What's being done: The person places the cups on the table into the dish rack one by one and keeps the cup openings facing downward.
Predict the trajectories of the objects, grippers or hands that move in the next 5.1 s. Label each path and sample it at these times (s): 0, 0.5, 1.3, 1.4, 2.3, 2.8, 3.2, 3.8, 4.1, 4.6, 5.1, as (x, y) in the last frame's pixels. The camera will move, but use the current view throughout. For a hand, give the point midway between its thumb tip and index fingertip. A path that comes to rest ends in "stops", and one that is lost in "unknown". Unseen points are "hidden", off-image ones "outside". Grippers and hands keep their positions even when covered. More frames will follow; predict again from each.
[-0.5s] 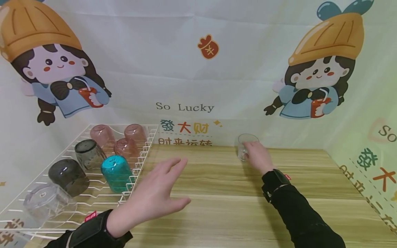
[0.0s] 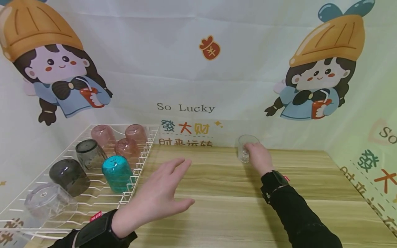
clear glass mug: (247, 148) (246, 144) (241, 142) (241, 142) (238, 138) (236, 137) (232, 140) (230, 141) (230, 141) (230, 143) (228, 145)
left hand: (188, 175) (197, 168) (201, 157) (201, 155) (205, 146) (206, 141) (208, 141) (212, 143) stops

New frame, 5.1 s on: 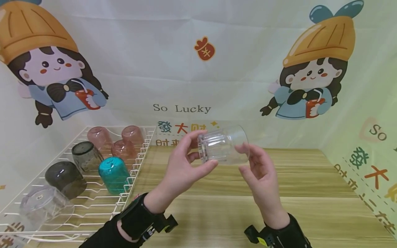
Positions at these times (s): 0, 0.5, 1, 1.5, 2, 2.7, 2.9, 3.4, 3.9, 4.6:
clear glass mug: (223, 145) (220, 147) (211, 149) (194, 153) (179, 154) (153, 158) (149, 161) (139, 166) (128, 174) (109, 185)
left hand: (206, 145) (203, 146) (194, 148) (179, 151) (165, 151) (142, 154) (138, 156) (131, 161) (122, 167) (109, 175)
right hand: (234, 153) (233, 153) (235, 156) (238, 160) (242, 163) (246, 167) (246, 168) (247, 171) (245, 175) (247, 182)

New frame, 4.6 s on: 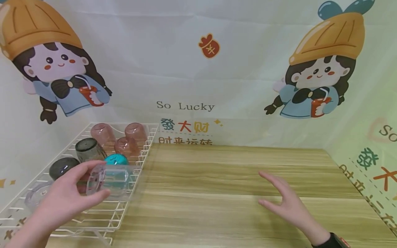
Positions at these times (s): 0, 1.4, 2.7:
clear glass mug: (112, 182) (92, 192) (99, 196)
left hand: (112, 172) (93, 181) (102, 183)
right hand: (250, 182) (263, 187) (270, 176)

